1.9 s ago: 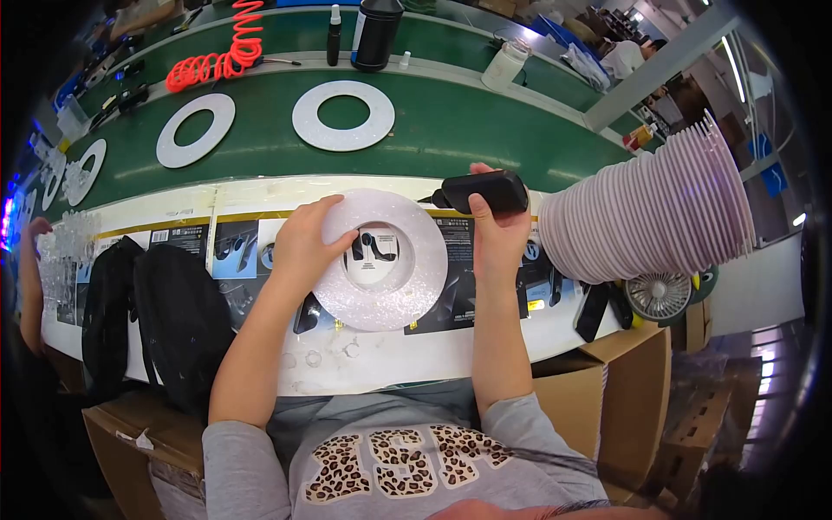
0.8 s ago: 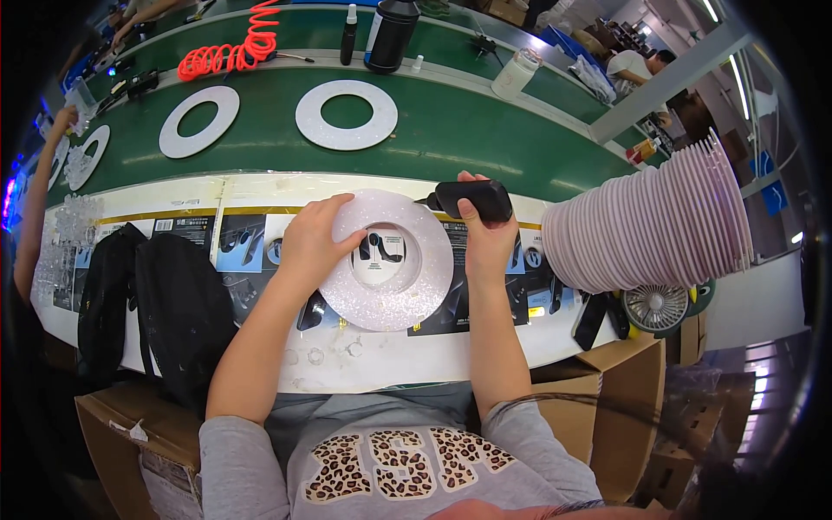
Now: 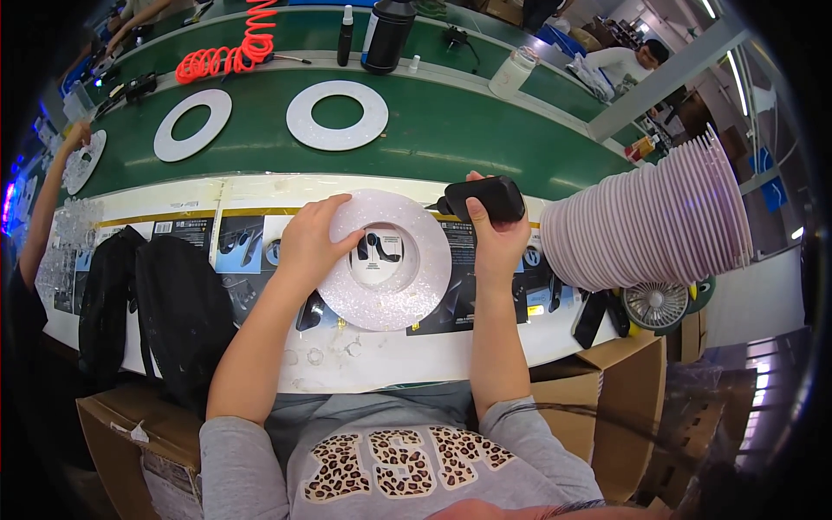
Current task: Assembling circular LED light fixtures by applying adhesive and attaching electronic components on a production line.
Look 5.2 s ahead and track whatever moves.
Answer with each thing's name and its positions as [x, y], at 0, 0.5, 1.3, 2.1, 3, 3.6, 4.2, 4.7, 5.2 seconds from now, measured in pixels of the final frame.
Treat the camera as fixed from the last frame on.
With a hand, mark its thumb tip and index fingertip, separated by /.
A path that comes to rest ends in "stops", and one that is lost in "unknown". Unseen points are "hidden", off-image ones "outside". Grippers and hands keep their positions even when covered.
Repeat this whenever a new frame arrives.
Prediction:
black glue bottle with nozzle: [482, 200] [477, 201] [490, 204] hidden [458, 207] [460, 204] [479, 196] [543, 203] [527, 202]
white glittery flat ring: [381, 259] [381, 259] [382, 259] [381, 259] [380, 258] [379, 258] [364, 254] [391, 185] [428, 125]

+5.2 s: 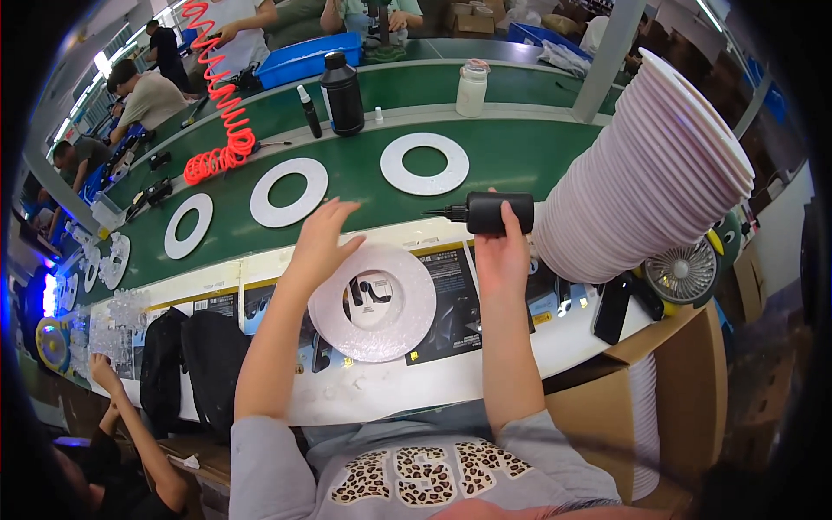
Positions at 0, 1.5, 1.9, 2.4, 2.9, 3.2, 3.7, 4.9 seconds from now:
black glue bottle with nozzle: [495, 213] [445, 228] [444, 229] [426, 238] [426, 237] [426, 238] [430, 238] [450, 234]
left hand: [360, 241]/[358, 206] [315, 272]/[312, 258] stops
right hand: [506, 206]/[505, 193] [427, 229]/[443, 212] [425, 229]/[440, 214] [407, 242]/[421, 222] [408, 242]/[422, 222] [408, 242]/[422, 221] [416, 238]/[427, 217] [489, 185]/[467, 194]

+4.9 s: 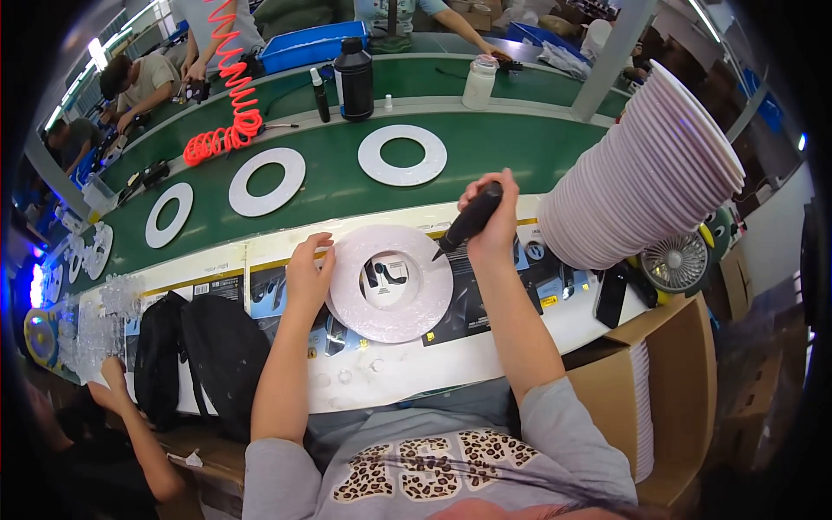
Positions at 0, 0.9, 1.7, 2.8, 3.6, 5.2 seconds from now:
black glue bottle with nozzle: [472, 217] [464, 242] [487, 232] [483, 232] [407, 202] [385, 205]
right hand: [512, 172]/[488, 180] [494, 199]/[469, 224] [521, 197]/[494, 215] [515, 194]/[489, 214] [428, 155]/[407, 181] [400, 158]/[383, 183]

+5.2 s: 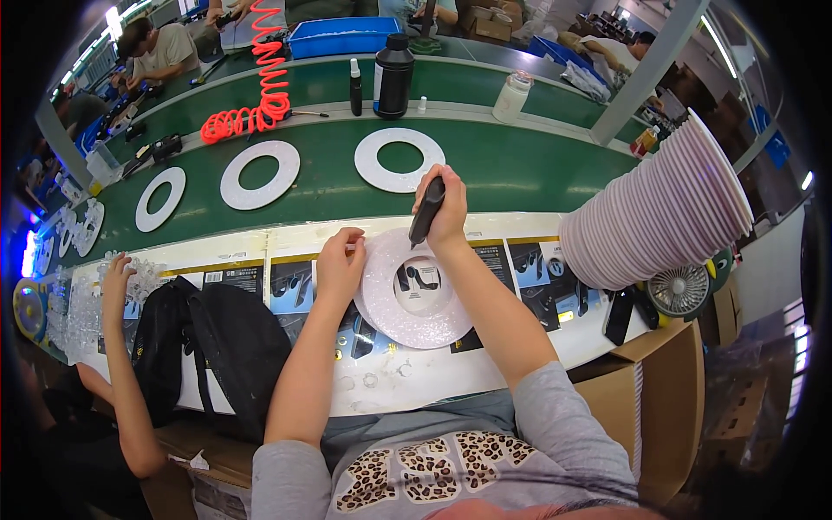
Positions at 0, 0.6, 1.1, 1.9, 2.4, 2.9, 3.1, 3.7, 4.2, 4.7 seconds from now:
black glue bottle with nozzle: [428, 211] [452, 192] [468, 197] [448, 197] [444, 196] [432, 196] [429, 197] [410, 205] [392, 218] [392, 219]
right hand: [448, 166]/[427, 188] [482, 146]/[459, 160] [507, 157]/[483, 174] [472, 153]/[453, 176] [464, 152]/[445, 172] [450, 151]/[432, 177] [448, 151]/[431, 177] [429, 155]/[411, 183] [403, 165]/[391, 198] [406, 165]/[388, 196]

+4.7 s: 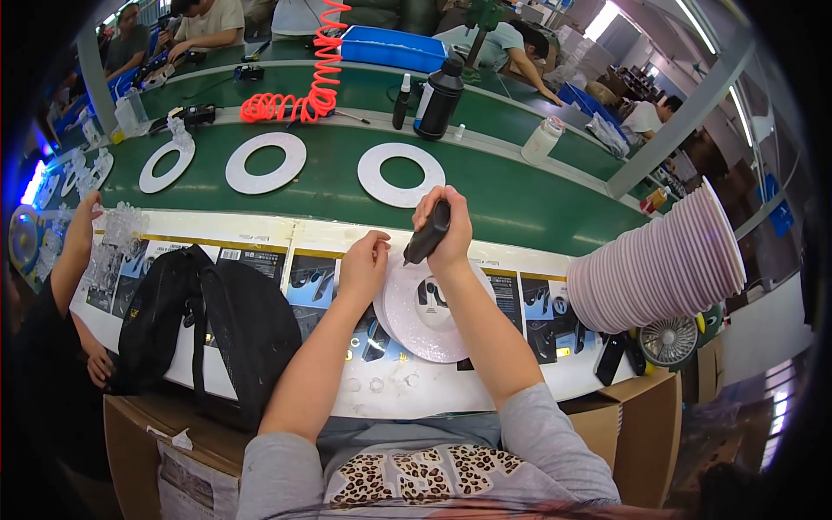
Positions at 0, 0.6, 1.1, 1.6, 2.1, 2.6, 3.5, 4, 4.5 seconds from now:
black glue bottle with nozzle: [429, 233] [426, 238] [423, 243] [438, 255] [441, 253] [446, 243] [457, 242] [565, 247] [574, 288]
white glittery flat ring: [438, 302] [438, 302] [438, 302] [438, 302] [438, 302] [438, 302] [436, 300] [476, 264] [516, 182]
left hand: [381, 244]/[384, 238] [381, 242]/[383, 235] [382, 242]/[384, 235] [380, 242]/[383, 234] [381, 243]/[383, 235] [380, 243]/[382, 235] [422, 362]/[427, 328] [445, 322]/[459, 297] [444, 256]/[448, 224]

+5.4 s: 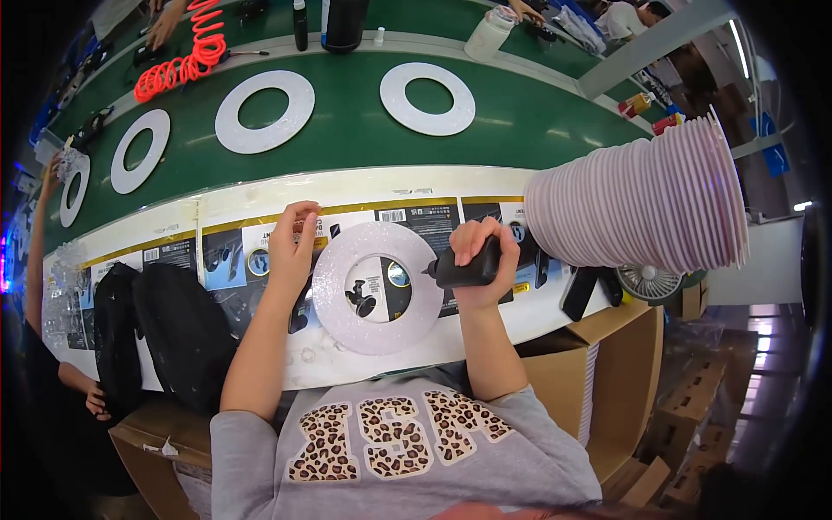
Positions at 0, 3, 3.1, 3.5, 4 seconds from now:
black glue bottle with nozzle: [467, 263] [453, 215] [455, 215] [488, 233] [496, 242]
right hand: [509, 226]/[479, 252] [491, 175]/[463, 199] [496, 176]/[467, 199] [538, 208]/[501, 211] [460, 248]/[511, 214]

